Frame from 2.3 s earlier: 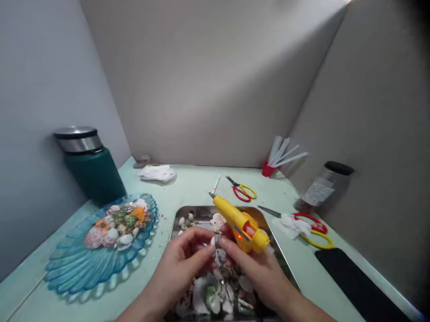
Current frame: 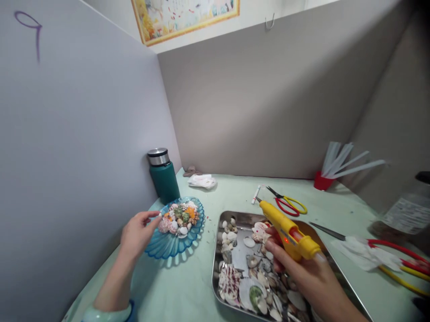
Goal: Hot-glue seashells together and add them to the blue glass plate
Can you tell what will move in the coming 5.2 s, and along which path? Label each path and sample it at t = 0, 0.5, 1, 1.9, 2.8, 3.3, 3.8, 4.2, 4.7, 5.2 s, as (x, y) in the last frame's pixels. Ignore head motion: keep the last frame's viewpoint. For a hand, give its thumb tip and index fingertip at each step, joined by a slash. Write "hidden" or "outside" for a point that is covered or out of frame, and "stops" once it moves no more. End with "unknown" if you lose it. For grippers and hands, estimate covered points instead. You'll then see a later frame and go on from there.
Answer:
yellow hot glue gun: (290, 233) (289, 234) (290, 236) (296, 228) (299, 230) (298, 230) (299, 231) (301, 231) (300, 232) (297, 231)
small white shell: (161, 216) (178, 220) (175, 222) hidden hidden hidden hidden hidden hidden hidden
large maroon-speckled scallop shell: (230, 284) (230, 284) (230, 284) (230, 284) (230, 284) (237, 282) (231, 253) (226, 231) (237, 249) (249, 265)
small green and white shell piece: (266, 240) (264, 241) (264, 241) (278, 245) (276, 242) (278, 241) stops
left hand: (162, 215)/(160, 215) (178, 219)/(178, 221) (173, 222)/(175, 223) (227, 251)/(233, 257) (232, 259)/(231, 270) (233, 286)/(239, 281) (244, 276)/(250, 280) (231, 226)/(226, 222) (249, 245)/(243, 251) (248, 270)/(258, 269)
right hand: (269, 240)/(268, 231) (268, 243)/(267, 233) (267, 244)/(267, 230) (283, 243)/(278, 233) (283, 242)/(280, 234) (283, 242)/(280, 234) (284, 241)/(281, 233) (284, 241)/(282, 233) (284, 242)/(283, 236) (283, 242)/(283, 237)

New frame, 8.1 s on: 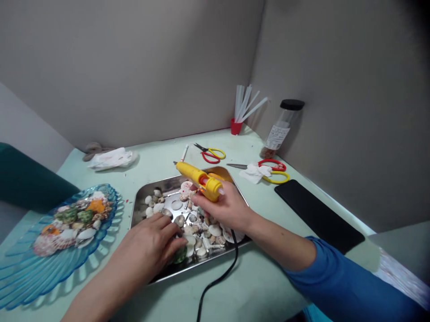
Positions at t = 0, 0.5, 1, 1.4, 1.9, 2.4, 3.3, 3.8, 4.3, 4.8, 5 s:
yellow hot glue gun: (201, 181) (201, 181) (201, 181) (201, 183) (202, 182) (202, 182) (204, 180) (202, 181) (202, 181) (199, 179) (191, 180)
green turban shell with white opening: (179, 254) (188, 244) (173, 238) (178, 227) (174, 225) (171, 226) (166, 227) stops
left hand: (185, 238)/(179, 240) (189, 243)/(193, 240) (175, 240)/(181, 242) (175, 236)/(182, 218) (168, 233)/(183, 219) (179, 238)/(180, 236) (153, 207)/(150, 213) (172, 195)/(172, 189) (163, 201)/(167, 201) (170, 214)/(174, 218) (172, 213)/(170, 214)
right hand: (193, 197)/(192, 192) (193, 197)/(192, 191) (193, 197)/(192, 191) (192, 199)/(191, 194) (193, 198)/(192, 192) (192, 198)/(192, 192) (193, 195)/(194, 191) (194, 196)/(191, 188) (195, 196)/(191, 189) (189, 195)/(190, 190) (181, 198)/(181, 191)

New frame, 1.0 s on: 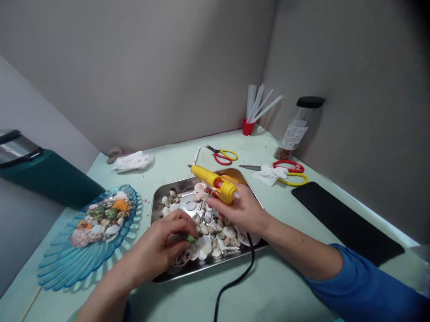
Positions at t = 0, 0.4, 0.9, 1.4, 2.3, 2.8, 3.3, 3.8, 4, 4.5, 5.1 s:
yellow hot glue gun: (216, 183) (216, 185) (217, 184) (217, 184) (219, 182) (217, 184) (217, 183) (214, 181) (206, 182) (210, 183) (213, 203)
green turban shell with white opening: (189, 238) (194, 228) (190, 226) (187, 226) (182, 227) stops
small green and white shell piece: (206, 198) (206, 199) (206, 198) (206, 199) (206, 198) (207, 199) (207, 199) (204, 198) (197, 201) (194, 206) hidden
tiny white shell: hidden hidden hidden hidden hidden hidden hidden hidden (188, 211) (191, 211) (178, 201)
left hand: (192, 239)/(198, 242) (192, 235)/(198, 219) (184, 233)/(199, 220) (195, 238)/(196, 237) (171, 207)/(168, 213) (187, 196)/(186, 191) (179, 202)/(183, 202) (186, 215)/(190, 219) (189, 214)/(187, 214) (192, 214)/(191, 209) (176, 203)/(178, 205)
right hand: (208, 199)/(207, 193) (208, 201)/(207, 196) (208, 200)/(207, 194) (208, 200)/(207, 194) (209, 197)/(209, 193) (210, 198)/(206, 190) (211, 198)/(207, 191) (205, 197)/(205, 192) (198, 199)/(197, 192) (195, 205)/(194, 193) (211, 209)/(208, 208)

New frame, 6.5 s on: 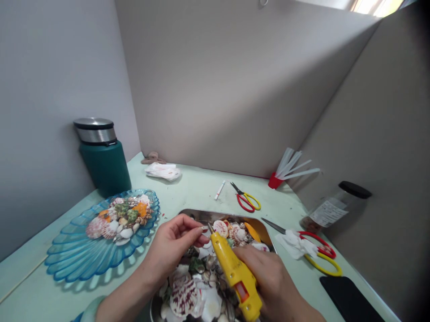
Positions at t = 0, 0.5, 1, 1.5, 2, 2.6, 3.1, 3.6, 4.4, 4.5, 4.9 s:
right hand: (235, 279)/(230, 258) (234, 282)/(228, 263) (234, 278)/(230, 259) (233, 280)/(229, 258) (233, 283)/(227, 263) (234, 283)/(229, 259) (232, 285)/(228, 261) (233, 285)/(228, 262) (234, 284)/(229, 264) (232, 287)/(228, 265) (235, 282)/(228, 262)

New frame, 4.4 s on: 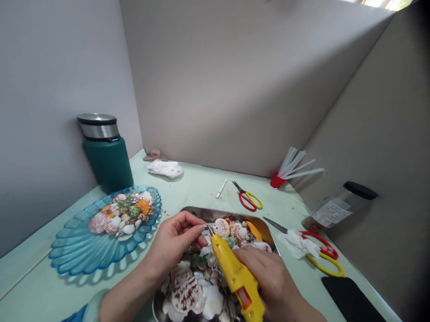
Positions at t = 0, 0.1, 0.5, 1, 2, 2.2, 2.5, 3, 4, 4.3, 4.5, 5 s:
right hand: (235, 282)/(230, 262) (234, 284)/(230, 262) (236, 279)/(230, 259) (236, 278)/(231, 257) (235, 275)/(231, 254) (235, 275)/(231, 254) (238, 278)/(229, 258) (234, 278)/(229, 258) (232, 283)/(227, 259) (238, 272)/(231, 255) (236, 272)/(231, 255) (234, 282)/(227, 260)

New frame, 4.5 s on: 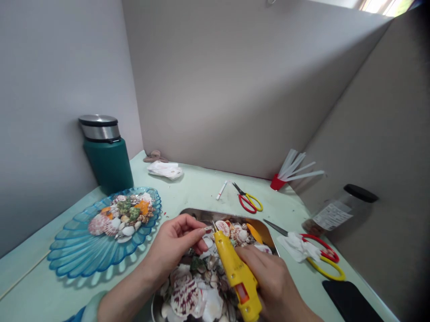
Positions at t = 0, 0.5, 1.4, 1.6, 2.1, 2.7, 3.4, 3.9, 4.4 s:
right hand: (237, 276)/(231, 257) (234, 286)/(227, 263) (235, 286)/(229, 264) (235, 288)/(229, 264) (236, 284)/(233, 258) (235, 285)/(228, 264) (235, 282)/(231, 258) (234, 287)/(229, 262) (238, 278)/(232, 259)

